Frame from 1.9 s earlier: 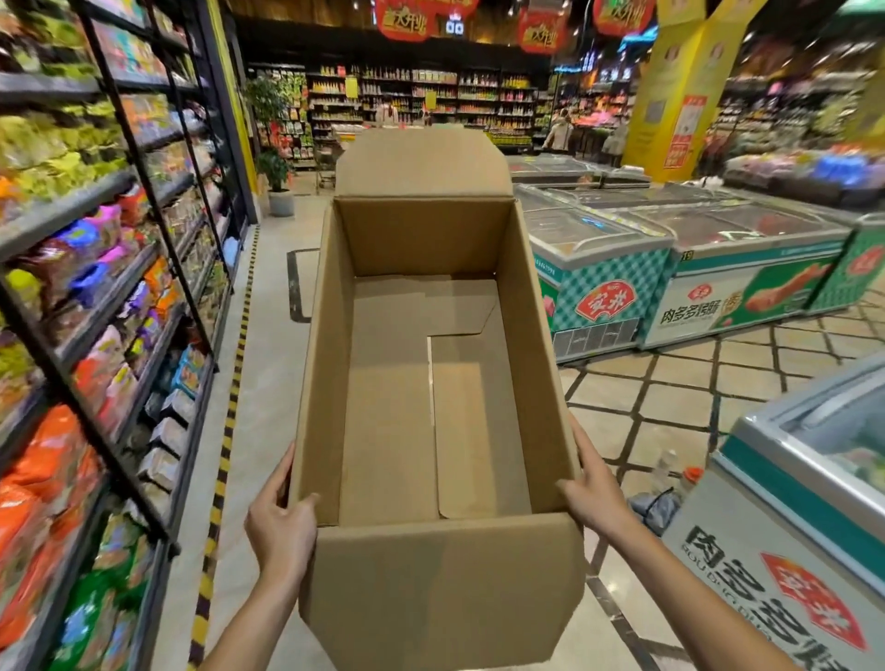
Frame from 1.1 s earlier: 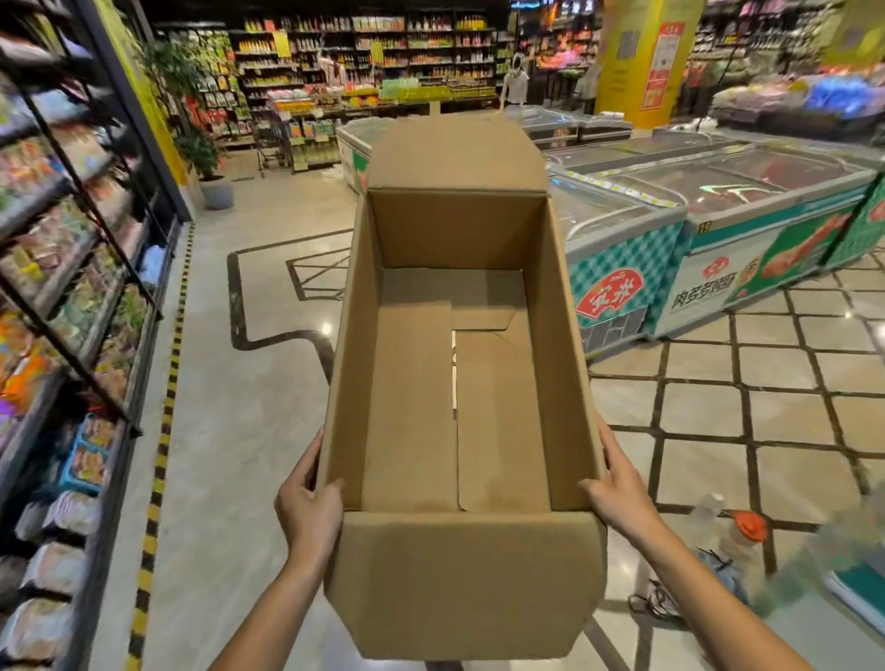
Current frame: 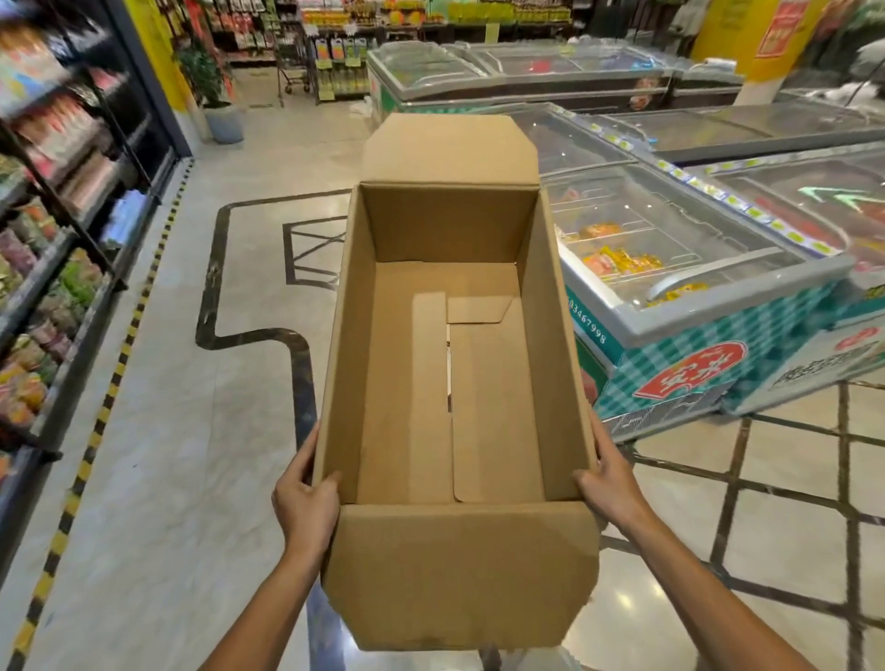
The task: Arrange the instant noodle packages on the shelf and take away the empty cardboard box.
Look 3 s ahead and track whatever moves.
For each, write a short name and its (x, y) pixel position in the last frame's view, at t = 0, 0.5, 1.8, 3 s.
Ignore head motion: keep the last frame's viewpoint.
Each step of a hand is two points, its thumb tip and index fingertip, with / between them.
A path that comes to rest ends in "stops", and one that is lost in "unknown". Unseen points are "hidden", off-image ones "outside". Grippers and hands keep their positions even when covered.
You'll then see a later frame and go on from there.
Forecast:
open brown cardboard box: (454, 367) (468, 287) (464, 390) (468, 394)
left hand: (337, 475)/(317, 427) (403, 366)/(383, 336) (432, 422)/(423, 409) (440, 438)/(428, 425)
right hand: (575, 474)/(582, 404) (560, 338)/(557, 299) (515, 419)/(513, 393) (519, 428)/(520, 409)

